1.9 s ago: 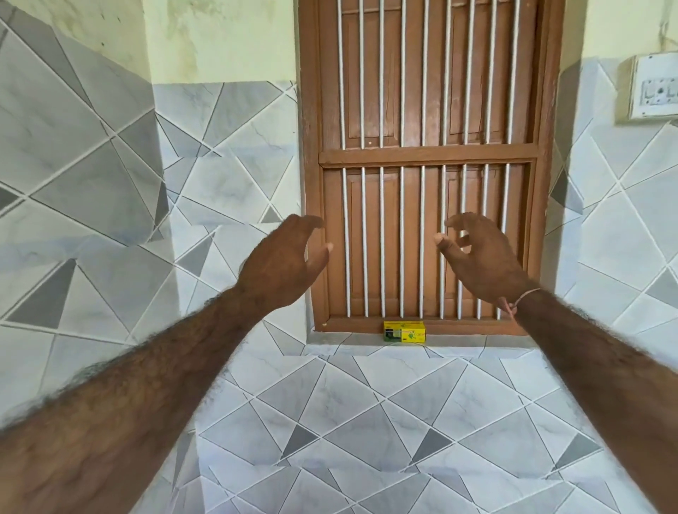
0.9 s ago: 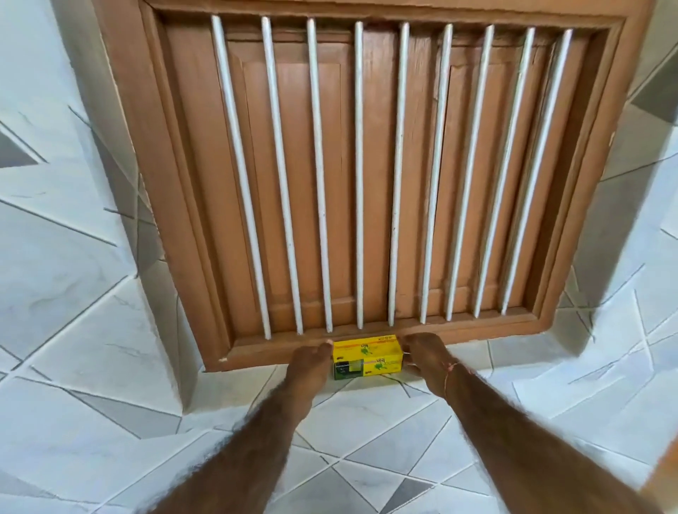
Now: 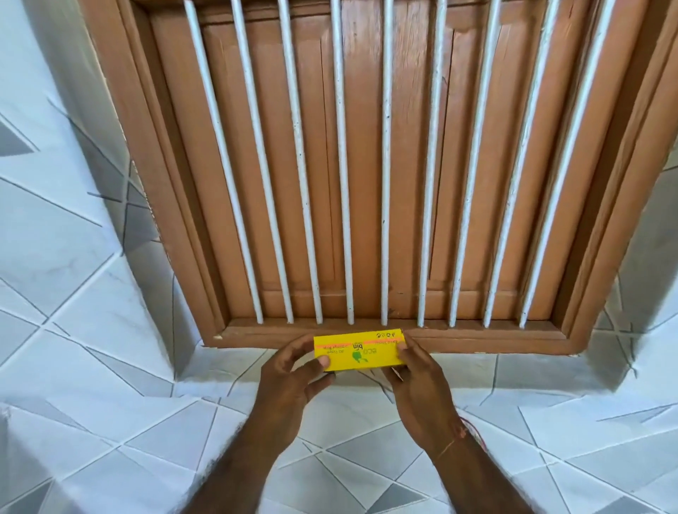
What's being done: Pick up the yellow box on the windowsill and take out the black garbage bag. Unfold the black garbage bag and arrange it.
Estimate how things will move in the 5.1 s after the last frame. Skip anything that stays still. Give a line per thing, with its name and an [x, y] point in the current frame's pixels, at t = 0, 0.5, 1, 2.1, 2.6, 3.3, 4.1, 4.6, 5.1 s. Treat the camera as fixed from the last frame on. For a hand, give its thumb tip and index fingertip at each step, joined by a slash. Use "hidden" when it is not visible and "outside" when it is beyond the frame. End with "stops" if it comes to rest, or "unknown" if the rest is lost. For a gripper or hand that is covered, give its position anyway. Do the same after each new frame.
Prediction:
yellow cardboard box: [360, 351] [366, 322] [353, 301] [309, 356] [296, 358] stops
roll of black garbage bags: hidden hidden [362, 358] [369, 349] [338, 360] [355, 423] outside outside outside
black garbage bag: hidden hidden hidden hidden hidden [308, 389] outside outside outside
left hand: [328, 360]/[324, 341] [340, 305]/[344, 272] [341, 275]/[360, 234] [308, 331]/[313, 352] [330, 337]/[342, 342] [309, 346]/[313, 363] [63, 486]/[73, 490] outside outside
right hand: [399, 343]/[389, 330] [380, 348]/[378, 344] [372, 324]/[344, 322] [371, 359]/[389, 350] [336, 357]/[332, 355] [334, 402]/[333, 389] outside outside outside

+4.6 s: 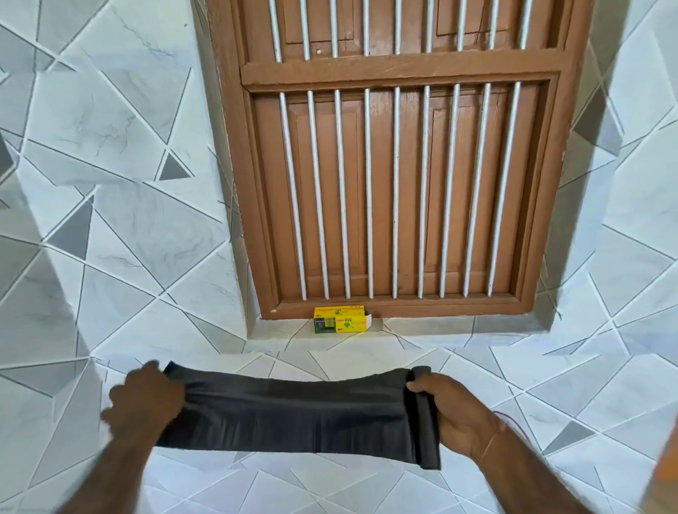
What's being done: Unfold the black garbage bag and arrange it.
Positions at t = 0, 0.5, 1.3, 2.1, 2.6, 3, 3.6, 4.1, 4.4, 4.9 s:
yellow cardboard box: [341, 319] [341, 319] [341, 319] [341, 319] [341, 319] [341, 319] [356, 316] [367, 314] [364, 294] [354, 279]
roll of black garbage bags: [426, 418] [405, 406] [388, 383] [362, 366] [357, 363] [420, 338] [417, 314] [416, 280] [393, 271] [359, 272]
black garbage bag: [291, 415] [340, 424] [341, 433] [334, 426] [320, 431] [360, 380] [328, 367] [334, 352] [351, 332] [343, 319]
left hand: [162, 385]/[156, 380] [347, 367]/[344, 383] [361, 377]/[353, 392] [334, 369]/[327, 394] [328, 359]/[324, 381] [349, 331]/[355, 342] [356, 323]/[362, 303] [360, 318]/[374, 293] [367, 302]/[368, 269] [364, 292]/[355, 257]
right hand: [405, 390]/[391, 387] [373, 380]/[365, 377] [355, 352]/[352, 367] [336, 348]/[338, 366] [334, 351]/[331, 360] [412, 315]/[413, 322] [419, 299]/[417, 293] [418, 267]/[423, 268] [392, 259]/[400, 258] [371, 264]/[380, 249]

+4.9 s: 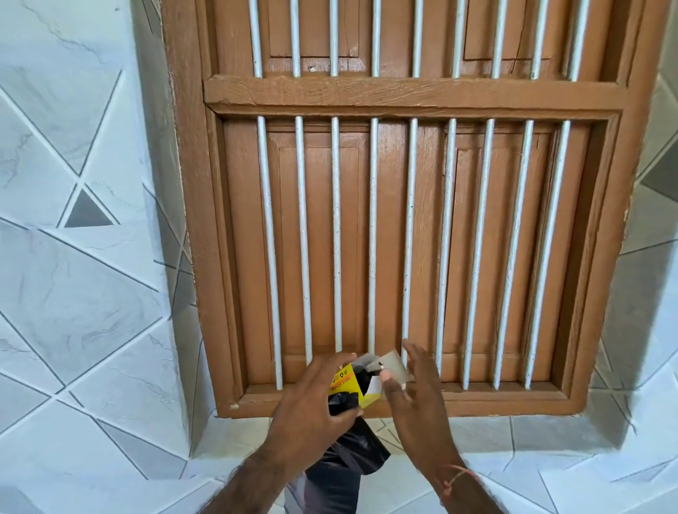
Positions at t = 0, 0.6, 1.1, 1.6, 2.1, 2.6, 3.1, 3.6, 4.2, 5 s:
yellow cardboard box: [354, 384] [347, 385] [347, 382] [348, 382] [347, 380] [380, 422] stops
black garbage bag: [337, 466] [329, 471] [327, 470] [327, 472] [328, 473] [286, 499] [297, 459] [246, 469] outside hidden
left hand: [369, 410]/[356, 353] [365, 410]/[356, 363] [364, 407]/[348, 347] [364, 405]/[349, 345] [366, 402]/[355, 340] [317, 393]/[313, 399] [283, 326]/[295, 338] [196, 306]/[202, 317] outside unknown
right hand: [382, 369]/[393, 338] [358, 378]/[360, 377] [362, 379]/[359, 377] [361, 381]/[360, 377] [364, 385]/[362, 385] [414, 406]/[414, 411] [282, 492]/[301, 433] outside outside unknown

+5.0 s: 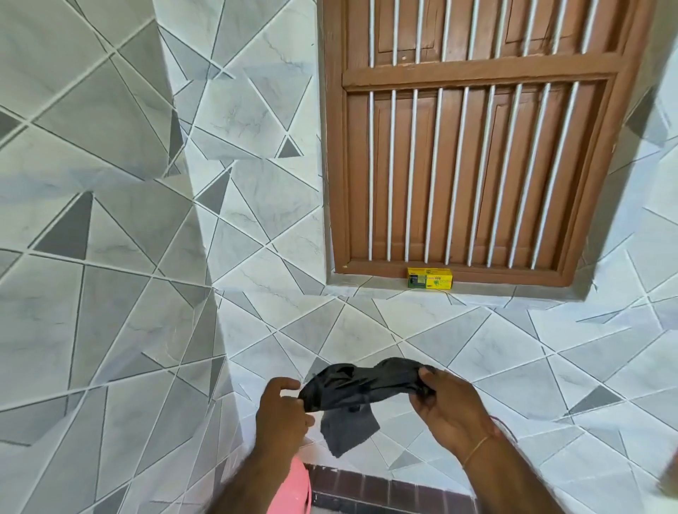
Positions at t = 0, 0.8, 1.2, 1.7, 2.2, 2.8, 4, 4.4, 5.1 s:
black garbage bag: [355, 394] [370, 473] [361, 482] [375, 461] [379, 446] [365, 437] [384, 482] [367, 470] [405, 484]
left hand: [291, 409]/[300, 388] [385, 414]/[357, 414] [378, 418]/[353, 416] [363, 398]/[342, 375] [367, 405]/[360, 377] [328, 412]/[324, 399] [309, 411]/[335, 397] [306, 398]/[339, 399] [302, 457]/[312, 460]
right hand: [417, 372]/[411, 369] [374, 410]/[378, 414] [378, 397]/[382, 408] [403, 392]/[408, 402] [393, 414]/[391, 410] [407, 413]/[405, 415] [443, 419]/[434, 404] [413, 466]/[416, 456] [457, 456]/[464, 454]

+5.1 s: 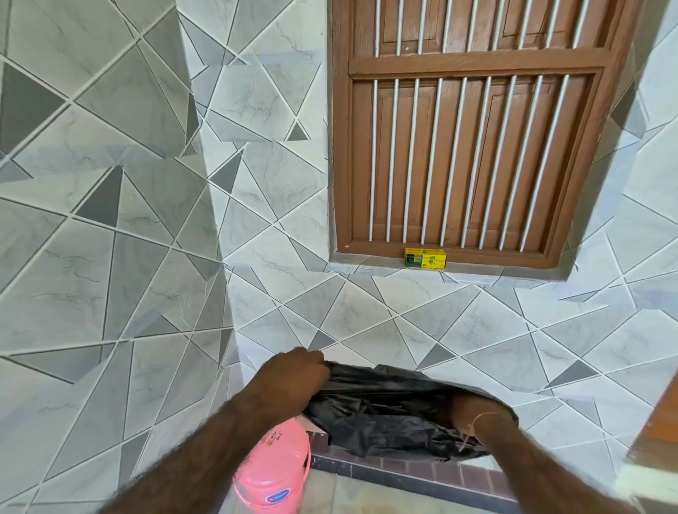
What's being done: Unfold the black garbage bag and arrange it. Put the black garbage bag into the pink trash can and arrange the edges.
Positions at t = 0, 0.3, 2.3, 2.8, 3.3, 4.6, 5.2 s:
black garbage bag: [392, 413] [382, 419] hidden [386, 377] [406, 433] [414, 462] [338, 383]
left hand: [307, 385]/[315, 386] [318, 384]/[344, 389] unknown

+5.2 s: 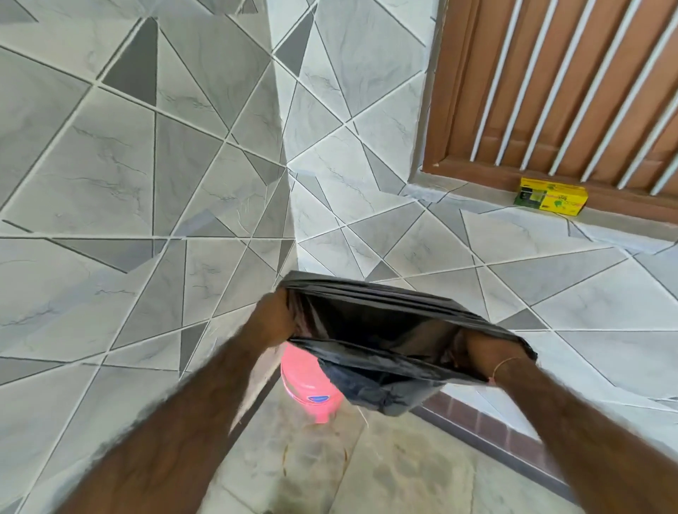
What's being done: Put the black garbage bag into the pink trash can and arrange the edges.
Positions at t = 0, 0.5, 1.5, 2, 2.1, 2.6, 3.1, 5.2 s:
black garbage bag: [387, 339] [299, 311] [284, 325] [300, 326] [303, 328] [313, 322] [325, 347] [319, 374]
left hand: [295, 313]/[288, 291] [215, 300]/[220, 291] [210, 332]/[213, 317] [237, 325]/[242, 322] [244, 325]/[249, 321] [262, 326]/[271, 328] [280, 340]/[282, 345] [280, 381]/[274, 381]
right hand: [460, 346]/[467, 350] [341, 321]/[357, 306] [318, 325]/[329, 316] unknown

